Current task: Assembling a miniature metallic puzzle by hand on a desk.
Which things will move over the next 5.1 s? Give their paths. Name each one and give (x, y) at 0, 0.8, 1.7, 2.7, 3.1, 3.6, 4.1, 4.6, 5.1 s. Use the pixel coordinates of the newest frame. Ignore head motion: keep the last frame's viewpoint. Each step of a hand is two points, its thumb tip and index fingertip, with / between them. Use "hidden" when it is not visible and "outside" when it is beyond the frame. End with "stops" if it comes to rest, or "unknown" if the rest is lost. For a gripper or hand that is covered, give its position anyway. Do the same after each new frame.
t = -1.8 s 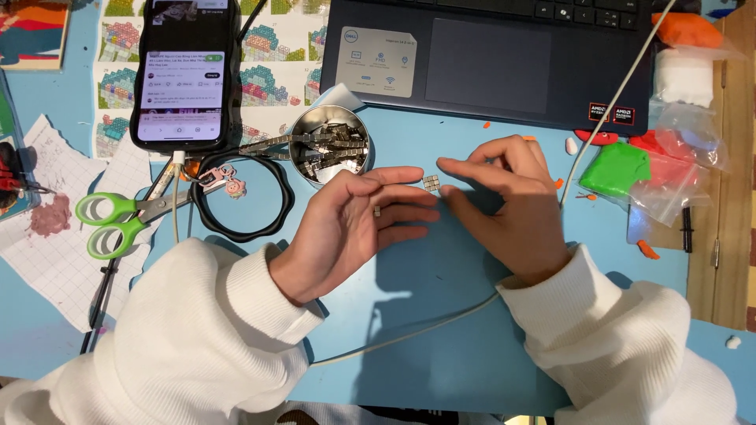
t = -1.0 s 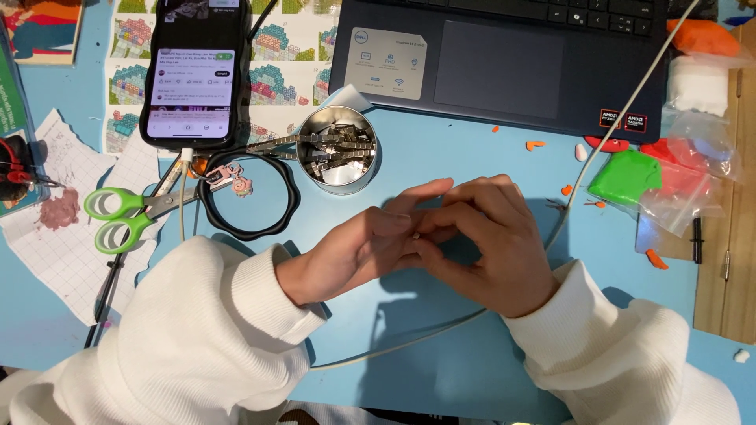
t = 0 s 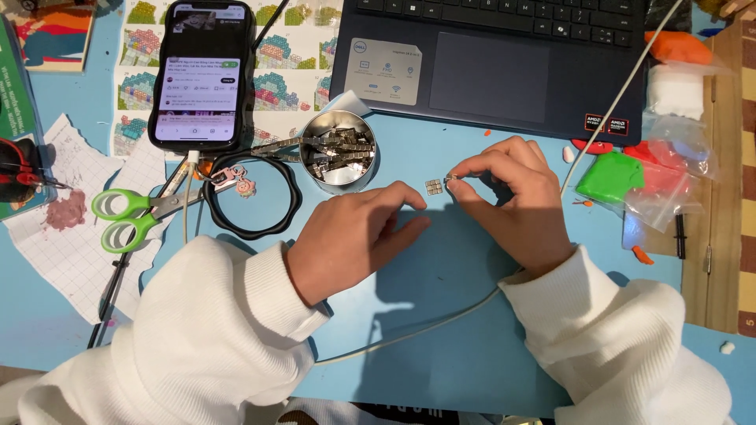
small block of silver magnetic cubes: (433, 187) (428, 186) (432, 196) stops
tiny silver magnet piece: (446, 179) (429, 179) hidden hidden hidden hidden hidden hidden hidden
left hand: (423, 224)/(415, 210) (413, 220)/(408, 194) (421, 209)/(433, 191) (430, 208)/(429, 218) (430, 210)/(432, 218) (424, 210)/(441, 216) (432, 208)/(436, 219) (424, 208)/(438, 204) (424, 205)/(446, 207)
right hand: (453, 181)/(453, 177) (440, 186)/(438, 173) (443, 207)/(451, 190) (455, 195)/(445, 202) (445, 201)/(445, 203) (451, 200)/(441, 213) (453, 202)/(450, 204) (445, 203)/(445, 194) (443, 207)/(439, 187)

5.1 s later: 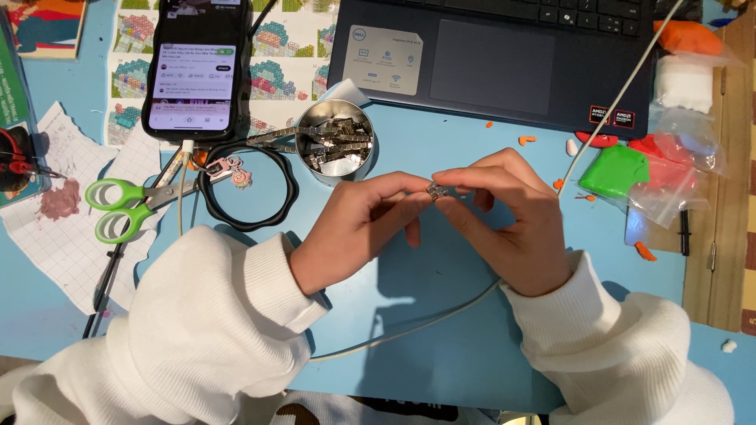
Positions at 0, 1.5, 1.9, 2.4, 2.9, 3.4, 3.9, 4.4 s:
left hand: (424, 197)/(447, 199) (419, 203)/(439, 213) (427, 222)/(438, 210) (423, 215)/(432, 200) (411, 197)/(420, 211) (422, 210)/(434, 204) (428, 206)/(448, 205) (426, 206)/(449, 209)
right hand: (444, 199)/(440, 179) (439, 206)/(438, 194) (440, 202)/(440, 196) (447, 200)/(445, 189) (432, 209)/(431, 180) (435, 203)/(446, 189) (437, 202)/(437, 183) (436, 205)/(436, 192)

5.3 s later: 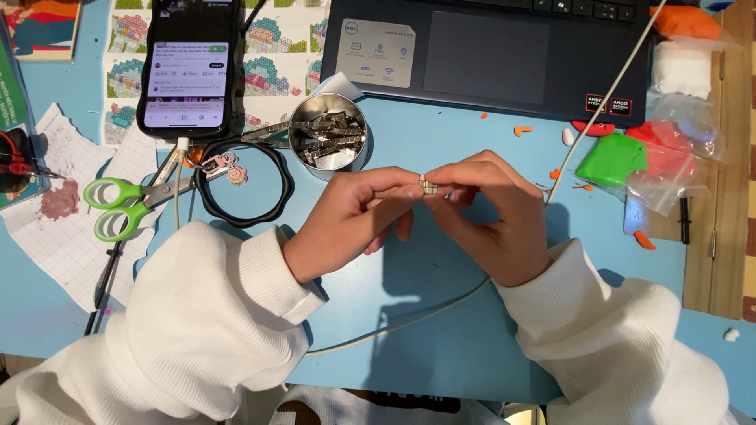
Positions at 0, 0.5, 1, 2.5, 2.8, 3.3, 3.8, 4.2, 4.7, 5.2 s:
clump of metal puzzle pieces: (328, 133) (328, 133) (328, 133) (319, 129) (337, 124) (335, 120) (357, 118) (322, 133) (319, 130) (319, 125)
left hand: (418, 190)/(440, 200) (413, 182)/(427, 207) (380, 201)/(391, 186) (328, 135)/(329, 130) (338, 132)/(340, 129) (316, 155)/(331, 143) (394, 147)/(351, 129) (327, 168)/(328, 163) (304, 150)/(314, 156) (304, 141)/(314, 149)
right hand: (430, 196)/(431, 182) (425, 192)/(430, 171) (429, 184)/(426, 164) (346, 124)/(349, 120) (414, 103)/(415, 106) (446, 162)/(452, 162) (470, 155)/(470, 157) (464, 160)/(465, 159) (457, 165)/(461, 167) (454, 168)/(459, 168)

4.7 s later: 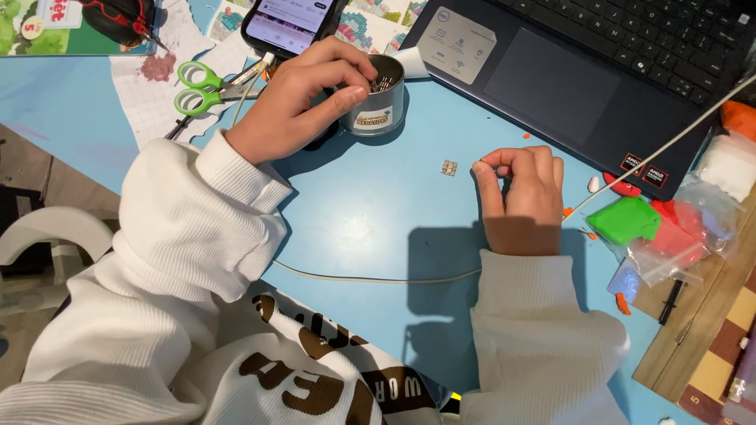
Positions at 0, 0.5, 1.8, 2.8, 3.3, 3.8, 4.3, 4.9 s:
left hand: (360, 89)/(366, 101) (363, 83)/(369, 96) (371, 84)/(367, 99) (391, 159)/(388, 134) (456, 166)/(482, 139) (442, 167)/(446, 154) (451, 168)/(461, 150) (446, 158)/(461, 147)
right hand: (483, 165)/(486, 168) (479, 165)/(483, 168) (484, 164)/(489, 170) (471, 169)/(471, 171) (485, 164)/(487, 164) (471, 158)/(471, 154) (457, 155)/(464, 147) (459, 160)/(464, 145)

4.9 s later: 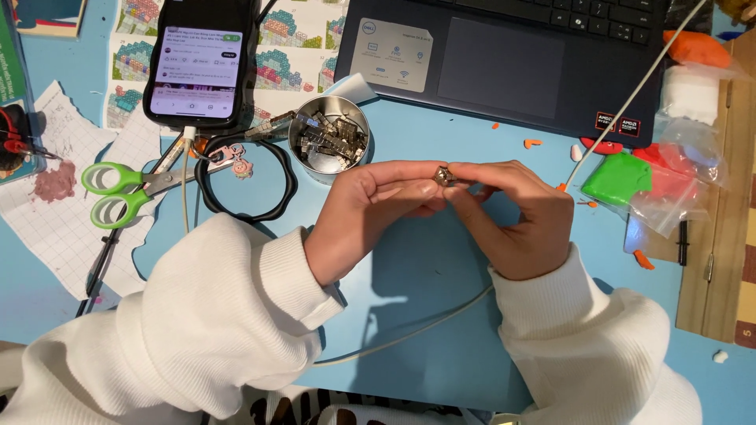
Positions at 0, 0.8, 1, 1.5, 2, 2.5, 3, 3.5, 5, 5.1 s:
left hand: (440, 188)/(448, 168) (432, 175)/(443, 156) (430, 172)/(446, 159) (437, 180)/(457, 169) (438, 189)/(452, 161) (439, 189)/(449, 160) (439, 198)/(450, 159) (434, 185)/(443, 160) (436, 191)/(458, 166) (437, 191)/(457, 165)

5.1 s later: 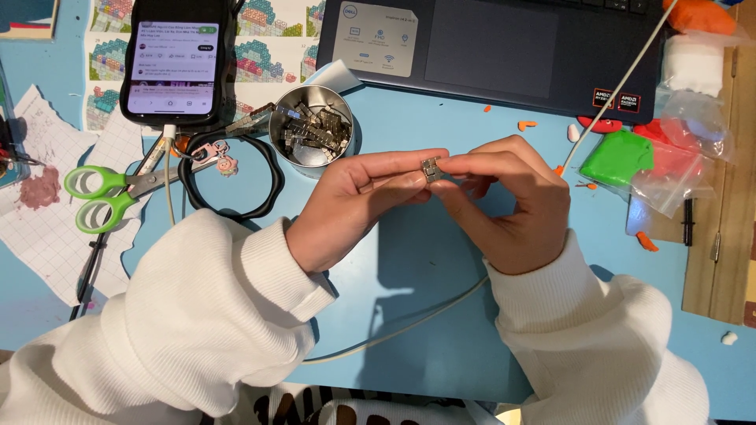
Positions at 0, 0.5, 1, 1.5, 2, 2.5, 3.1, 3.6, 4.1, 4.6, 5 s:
small block of silver magnetic cubes: (430, 169) (434, 173) (435, 178) (432, 180) (432, 171) (431, 170) (429, 176) (427, 174) (429, 180) (426, 188) (423, 189)
left hand: (423, 179)/(445, 151) (424, 180)/(454, 166) (423, 177)/(455, 163) (423, 173)/(455, 164) (419, 179)/(443, 169) (420, 178)/(444, 160) (399, 218)/(406, 147) (292, 120)/(298, 109) (398, 222)/(412, 175) (409, 200)/(442, 165) (413, 195)/(442, 164)
right hand: (438, 183)/(445, 166) (441, 185)/(443, 169) (433, 186)/(441, 171) (433, 187)/(437, 172) (439, 184)/(444, 160) (443, 182)/(444, 165) (426, 181)/(429, 167) (444, 179)/(437, 158) (430, 186)/(431, 173) (427, 196)/(436, 185) (418, 208)/(434, 181)

